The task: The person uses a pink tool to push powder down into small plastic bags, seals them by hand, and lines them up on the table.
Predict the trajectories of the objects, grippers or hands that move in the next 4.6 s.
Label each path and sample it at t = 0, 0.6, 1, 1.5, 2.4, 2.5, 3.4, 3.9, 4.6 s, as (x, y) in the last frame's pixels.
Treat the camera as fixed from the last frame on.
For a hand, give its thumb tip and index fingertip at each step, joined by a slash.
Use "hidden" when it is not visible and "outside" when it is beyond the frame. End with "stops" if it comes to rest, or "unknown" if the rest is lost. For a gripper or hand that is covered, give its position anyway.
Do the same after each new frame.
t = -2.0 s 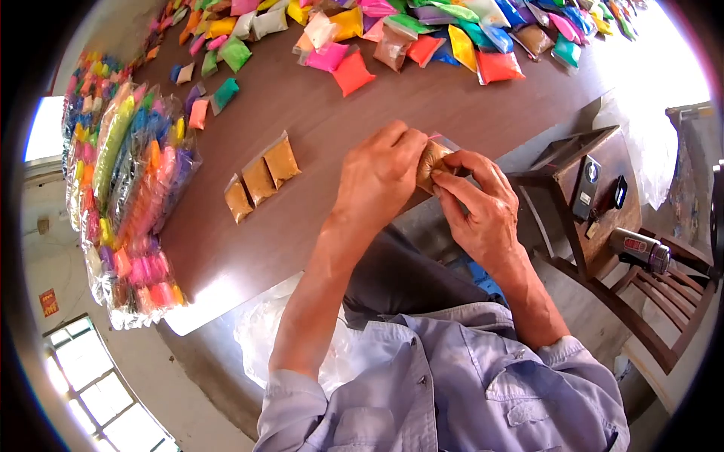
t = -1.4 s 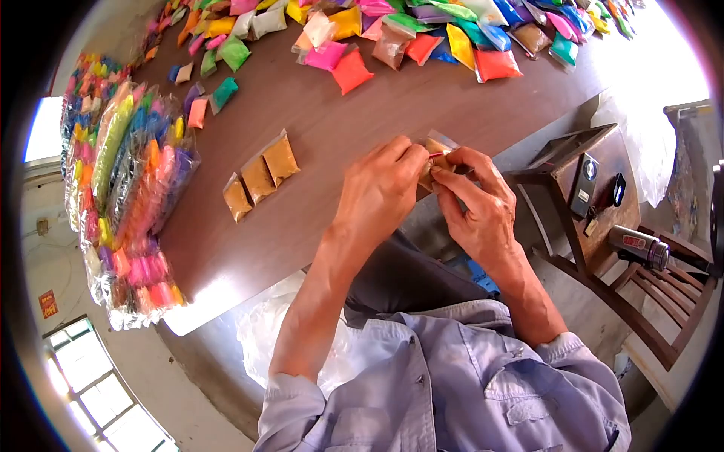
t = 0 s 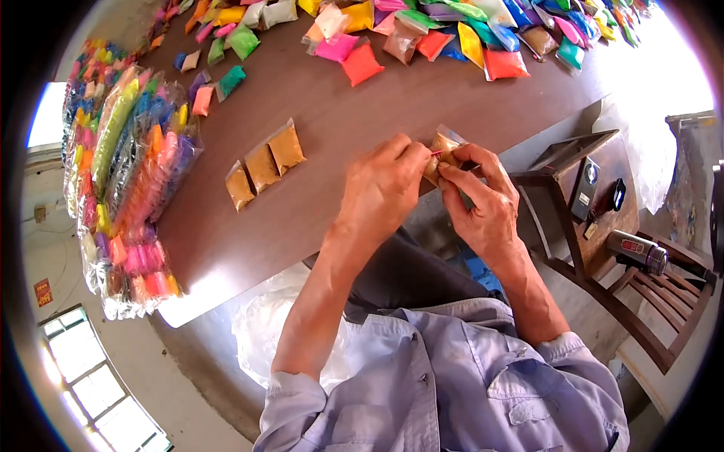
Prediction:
thin pink tool: (434, 153) (430, 141) (432, 145) (430, 142) (430, 144) (425, 139) (430, 145) (404, 141) (396, 160)
left hand: (423, 159)/(423, 157) (415, 149)/(417, 147) (415, 151)/(419, 148) (410, 151)/(414, 149) (409, 157)/(414, 152) (407, 151)/(410, 149) (419, 150)/(417, 150) (394, 150)/(391, 148) (391, 172)/(391, 172)
right hand: (449, 184)/(446, 170) (450, 181)/(446, 169) (450, 179)/(449, 156) (450, 181)/(448, 154) (449, 181)/(450, 152) (449, 181)/(450, 154) (451, 182)/(457, 159) (450, 195)/(462, 165) (444, 192)/(452, 176)

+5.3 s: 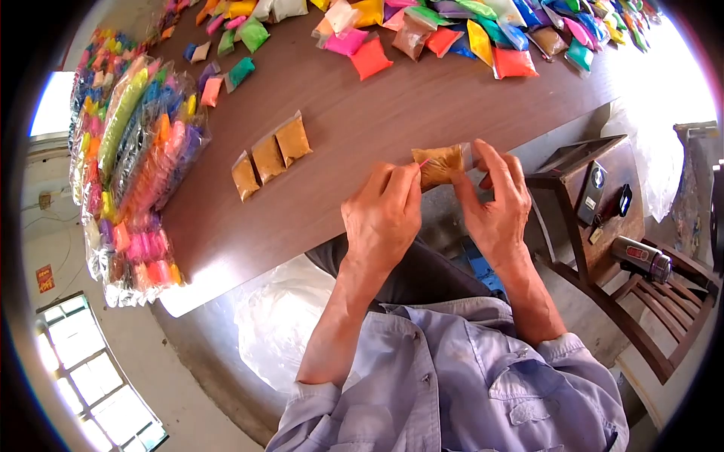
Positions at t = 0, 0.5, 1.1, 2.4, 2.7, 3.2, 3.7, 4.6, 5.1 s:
small clear bag of tan powder: (440, 164) (445, 180) (430, 184) (432, 179) (427, 176) (428, 175) (435, 181) (435, 182) (431, 186)
thin pink tool: (423, 164) (428, 174) (424, 176) (428, 168) (433, 181) (436, 178) hidden hidden hidden
left hand: (415, 174)/(414, 172) (416, 185)/(417, 182) (413, 193)/(413, 193) (420, 177)/(414, 190) (423, 200)/(418, 200) (429, 197)/(424, 195) (424, 189)/(418, 185) (418, 183)/(415, 184) (405, 183)/(403, 188)
right hand: (458, 172)/(477, 150) (446, 193)/(451, 189) (428, 197)/(420, 214) (428, 194)/(425, 206) (432, 191)/(422, 202) (429, 193)/(427, 208) (432, 194)/(439, 214) (431, 196)/(438, 211) (435, 200)/(439, 213)

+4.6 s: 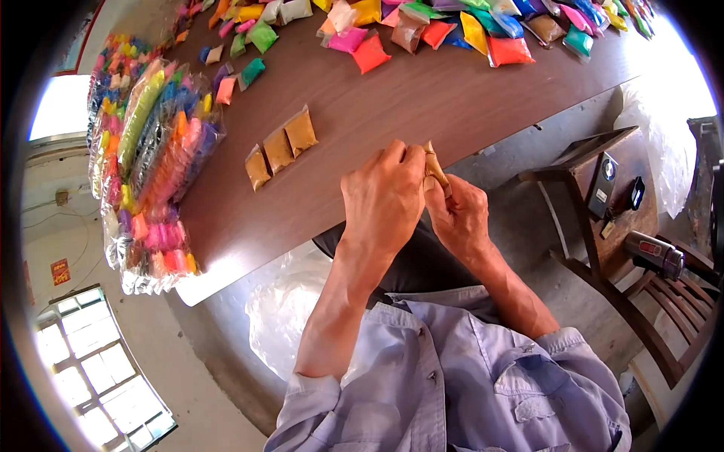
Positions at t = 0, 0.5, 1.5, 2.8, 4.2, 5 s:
left hand: (416, 168)/(412, 169) (403, 169)/(401, 174) (407, 179)/(408, 176) (402, 171)/(412, 154) (404, 182)/(416, 163) (405, 169)/(409, 161)
right hand: (430, 183)/(438, 197) (435, 186)/(440, 200) (442, 184)/(446, 197) (433, 180)/(429, 188) (431, 173)/(423, 182) (432, 176)/(431, 190)

